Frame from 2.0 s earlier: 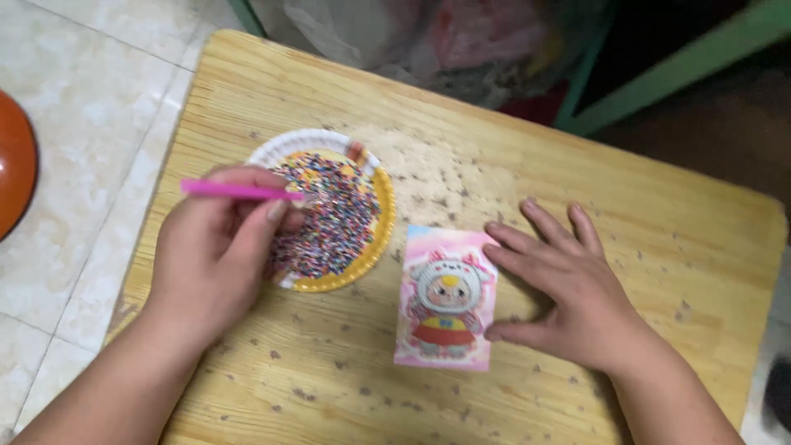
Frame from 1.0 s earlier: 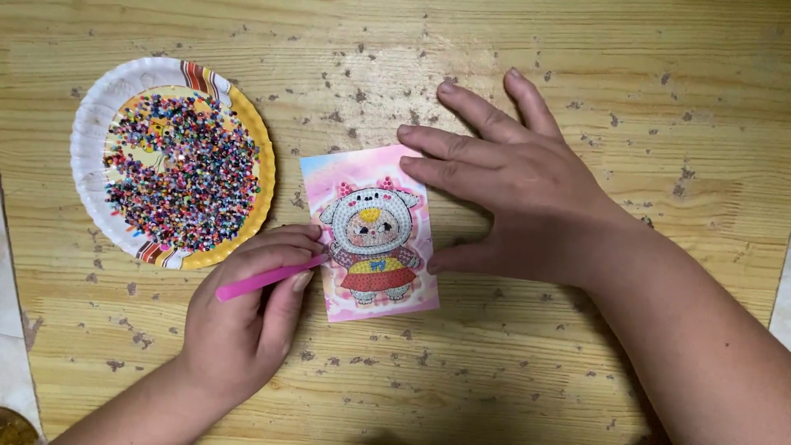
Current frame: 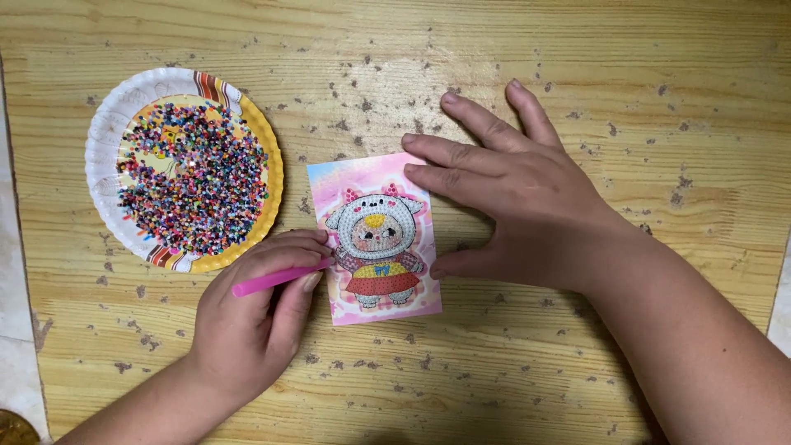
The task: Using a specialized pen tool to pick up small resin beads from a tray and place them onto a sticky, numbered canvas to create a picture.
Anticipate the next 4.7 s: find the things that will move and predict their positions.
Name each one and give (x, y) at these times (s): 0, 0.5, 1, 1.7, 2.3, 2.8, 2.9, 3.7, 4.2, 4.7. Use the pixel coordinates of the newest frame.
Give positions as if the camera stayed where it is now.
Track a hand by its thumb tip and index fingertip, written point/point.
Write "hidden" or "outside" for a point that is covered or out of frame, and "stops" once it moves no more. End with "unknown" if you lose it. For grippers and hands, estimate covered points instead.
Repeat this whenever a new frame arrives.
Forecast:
pink diamond painting pen: (284, 277) (202, 284) (65, 134) (72, 147) (117, 153) (121, 195) (197, 257) (282, 291) (285, 291) (69, 224)
left hand: (312, 277)/(317, 257) (252, 278)/(265, 263) (123, 141)/(109, 125) (128, 154)/(126, 144) (161, 163)/(154, 150) (168, 196)/(185, 190) (239, 254)/(260, 243) (306, 282)/(326, 267) (310, 282)/(330, 266) (136, 213)/(152, 208)

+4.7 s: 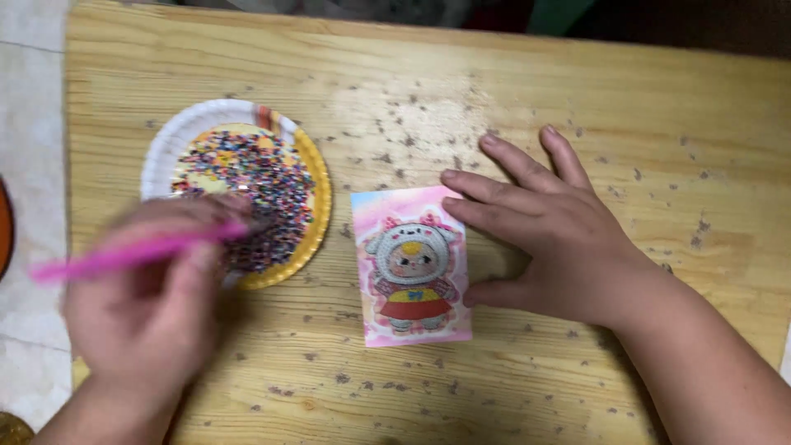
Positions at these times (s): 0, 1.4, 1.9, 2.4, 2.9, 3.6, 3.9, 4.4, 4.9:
pink diamond painting pen: (146, 251) (168, 175) (173, 203) (322, 314) (330, 315) (314, 315) (288, 310) (331, 313) (333, 313)
left hand: (204, 241)/(217, 236) (203, 184)/(209, 171) (219, 207)/(232, 197) (347, 306)/(366, 290) (357, 304)/(373, 291) (348, 308)/(359, 288) (329, 307)/(335, 283) (354, 307)/(371, 286) (359, 306)/(372, 288)

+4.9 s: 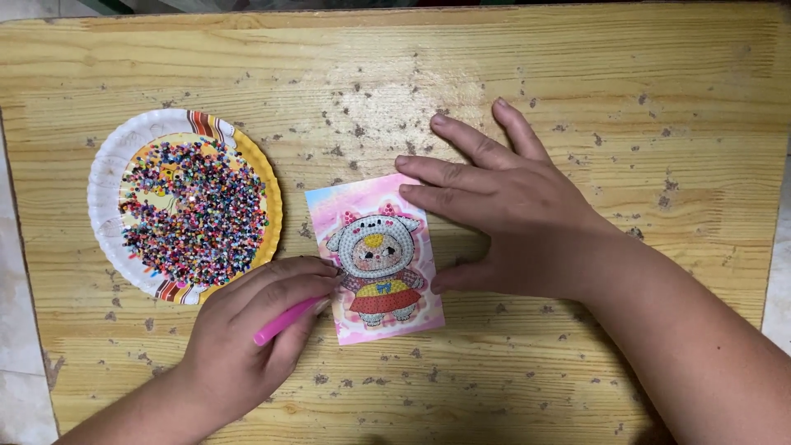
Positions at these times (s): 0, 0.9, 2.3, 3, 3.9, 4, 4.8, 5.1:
pink diamond painting pen: (293, 315) (100, 198) (122, 195) (274, 285) (329, 275) (329, 274) stops
left hand: (320, 304)/(333, 285) (142, 205)/(149, 191) (161, 199)/(160, 187) (308, 281)/(318, 264) (361, 271)/(366, 253) stops

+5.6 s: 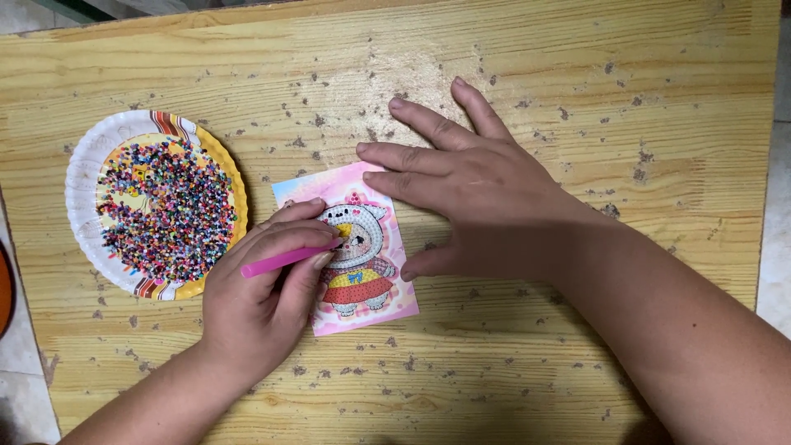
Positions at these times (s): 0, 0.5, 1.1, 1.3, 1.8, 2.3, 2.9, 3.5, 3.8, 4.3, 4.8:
pink diamond painting pen: (292, 256) (292, 256) (169, 255) outside (44, 207) (114, 229) (127, 229) (123, 229) (119, 230) (131, 233) (77, 215)
left hand: (325, 252)/(329, 237) (325, 252)/(329, 238) (228, 246)/(232, 225) outside (113, 223)/(94, 199) (156, 231)/(145, 223) (167, 231)/(159, 223) (164, 231)/(156, 226) (159, 230)/(150, 224) (160, 241)/(170, 231) (116, 220)/(121, 205)
right hand: (403, 276)/(364, 176) (405, 277)/(364, 176) (399, 277)/(363, 177) (406, 273)/(361, 177) (420, 274)/(362, 177) stops

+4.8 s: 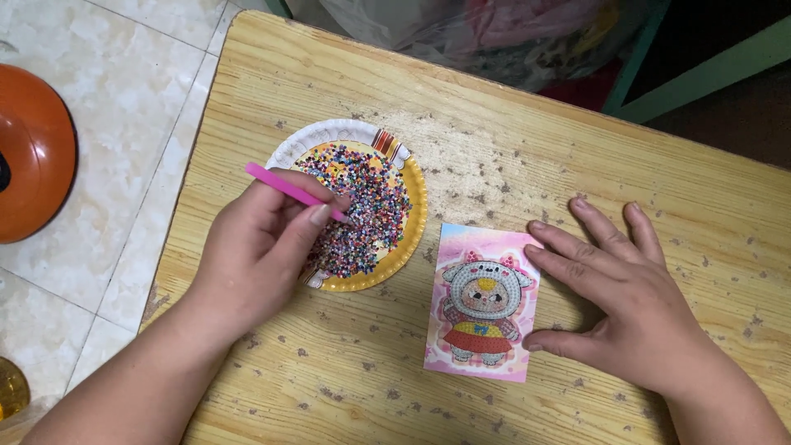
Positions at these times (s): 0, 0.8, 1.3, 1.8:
pink diamond painting pen: (295, 193) (318, 215) (325, 222) (314, 218)
left hand: (323, 209)/(329, 197) (341, 243)/(341, 235) (351, 244)/(348, 243) (351, 242)/(347, 238)

